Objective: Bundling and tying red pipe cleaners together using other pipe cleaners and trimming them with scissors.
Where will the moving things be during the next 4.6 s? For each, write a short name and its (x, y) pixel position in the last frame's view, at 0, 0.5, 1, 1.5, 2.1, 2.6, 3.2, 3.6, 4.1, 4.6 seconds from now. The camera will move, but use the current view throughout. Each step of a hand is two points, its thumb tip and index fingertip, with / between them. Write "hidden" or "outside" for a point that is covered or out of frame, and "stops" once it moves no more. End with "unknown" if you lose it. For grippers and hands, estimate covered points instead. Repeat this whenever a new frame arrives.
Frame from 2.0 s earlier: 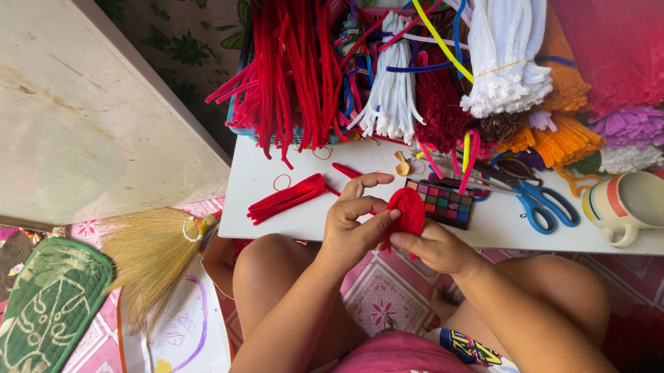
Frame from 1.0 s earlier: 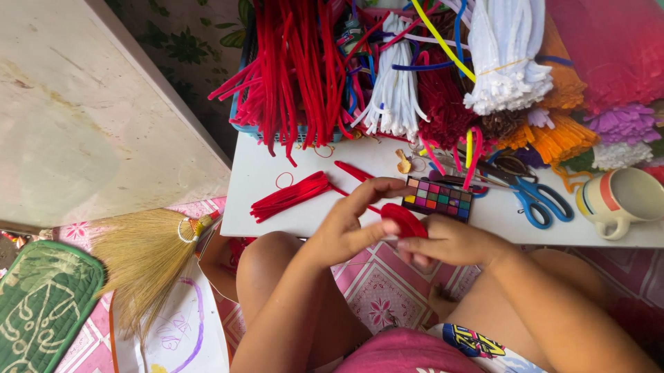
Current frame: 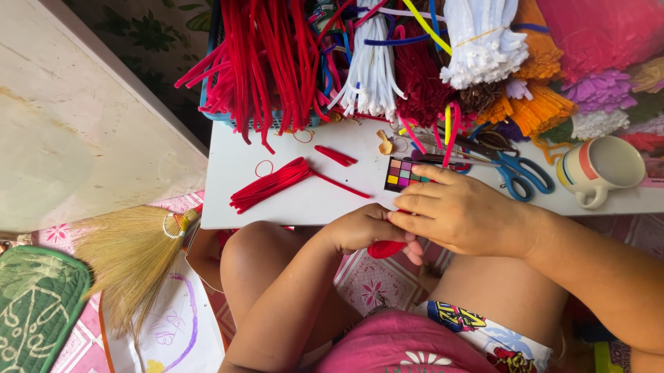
red pipe cleaner petal: (386, 248) (382, 245) (377, 235) (378, 226) (405, 203) (398, 187) (397, 182) (392, 179) (387, 221) (387, 223)
left hand: (415, 237)/(418, 245) (415, 239)/(418, 246) (395, 220)/(401, 222) (398, 206)/(405, 210) (403, 215)/(396, 221) (394, 198)/(392, 202) (396, 192)/(395, 198) (390, 191)/(399, 191) (404, 200)/(399, 218) (400, 211)/(400, 220)
right hand: (412, 225)/(392, 214) (405, 222)/(398, 214) (396, 210)/(402, 212) (418, 197)/(415, 192) (393, 188)/(396, 187) (403, 193)/(405, 200) (405, 184)/(416, 190) (400, 178)/(400, 183) (398, 187)/(402, 185) (418, 205)/(418, 199)

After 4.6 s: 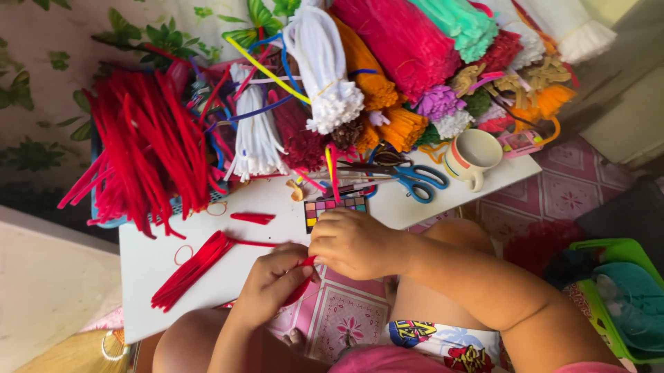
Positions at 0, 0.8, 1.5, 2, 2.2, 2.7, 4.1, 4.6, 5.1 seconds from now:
red pipe cleaner petal: (298, 288) (294, 273) (292, 261) (296, 255) (294, 256) (323, 276) hidden hidden hidden
small bunch of long red pipe cleaners: hidden hidden hidden hidden hidden hidden hidden outside (343, 203)
left hand: (308, 271)/(313, 278) (295, 274)/(296, 266) (311, 272)/(310, 269) (307, 268)/(304, 282) (305, 269)/(304, 281) (322, 292)/(329, 291) unknown
right hand: (319, 261)/(316, 256) (311, 263)/(312, 265) (293, 259)/(297, 256) (294, 239)/(295, 239) (297, 241)/(290, 237) (337, 256)/(327, 257) (518, 33)/(522, 35) outside (402, 206)/(394, 191)

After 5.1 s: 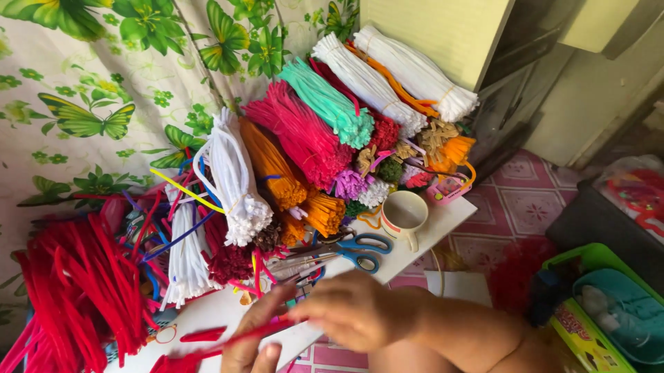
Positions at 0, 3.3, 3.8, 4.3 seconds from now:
small bunch of long red pipe cleaners: (259, 332) hidden hidden (522, 155)
orange and yellow pipe cleaner bunch: (396, 85) (397, 75) (407, 65) (396, 81)
right hand: (316, 321)/(297, 314) (417, 93)/(430, 65) (443, 76)/(441, 67) (578, 208)/(585, 186)

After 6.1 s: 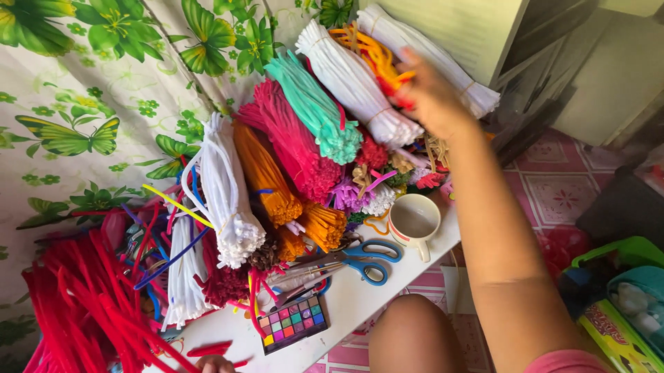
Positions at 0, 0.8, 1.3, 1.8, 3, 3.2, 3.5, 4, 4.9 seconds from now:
small bunch of long red pipe cleaners: hidden (405, 102) (400, 132) (388, 134) (359, 114) (346, 110) (341, 111) (336, 113) (261, 244)
pair of long red pipe cleaners: hidden hidden hidden hidden (459, 42) (451, 49) (441, 57) (453, 55) (348, 213)
large white pipe cleaner bundle: (431, 58) (431, 58) (422, 46) (424, 50) (419, 33) stops
orange and yellow pipe cleaner bunch: (378, 60) (355, 42) stops
right hand: (402, 90)/(403, 51) (373, 152)/(371, 137) (425, 91)/(418, 82) (393, 79)/(390, 67) (442, 49)/(440, 43) (382, 122)/(396, 104) (434, 83)/(433, 71) (451, 69)/(440, 74) (349, 240)/(343, 255)

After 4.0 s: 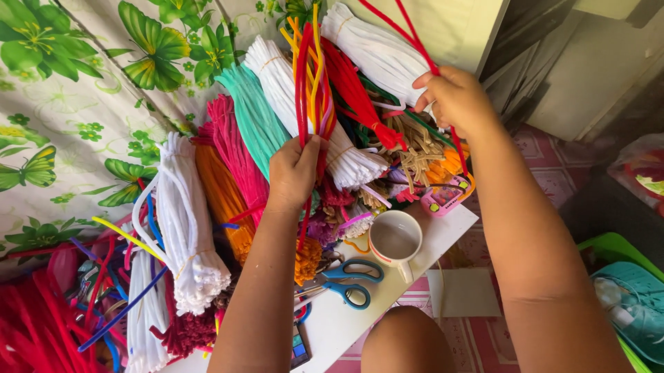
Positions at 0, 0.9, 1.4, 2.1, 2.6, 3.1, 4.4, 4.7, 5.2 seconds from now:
small bunch of long red pipe cleaners: (304, 135) (205, 327) outside (26, 349) hidden hidden hidden hidden hidden
pair of long red pipe cleaners: (430, 64) (317, 261) outside (34, 348) hidden hidden hidden hidden hidden
left hand: (314, 140)/(324, 151) (252, 336)/(273, 289) outside (14, 356)/(6, 351) outside outside outside outside outside
right hand: (428, 80)/(417, 84) (319, 292)/(314, 306) outside outside outside outside outside/(247, 368) outside outside

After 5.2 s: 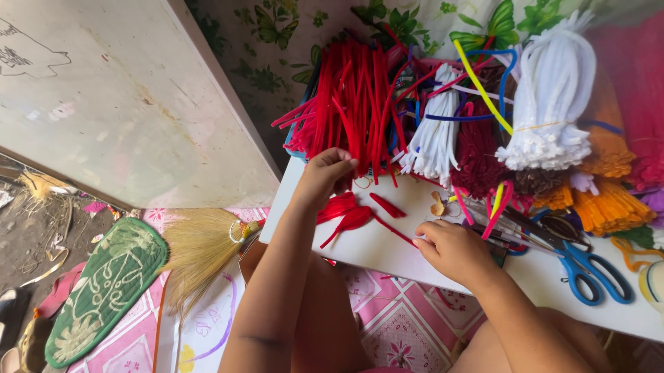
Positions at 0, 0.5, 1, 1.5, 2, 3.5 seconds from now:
single long red pipe cleaner: (349, 140) (395, 293) (379, 269) (382, 237) (396, 168) (375, 240)
left hand: (354, 163)/(351, 163) (378, 308)/(375, 307) (291, 301)/(296, 294) (282, 275)/(289, 262) (422, 234)/(416, 235) (324, 211)/(338, 212)
right hand: (421, 243)/(420, 234) (414, 289)/(402, 278) (473, 255)/(460, 243) (483, 232)/(485, 224) (434, 234)/(431, 233) (419, 265)/(419, 282)

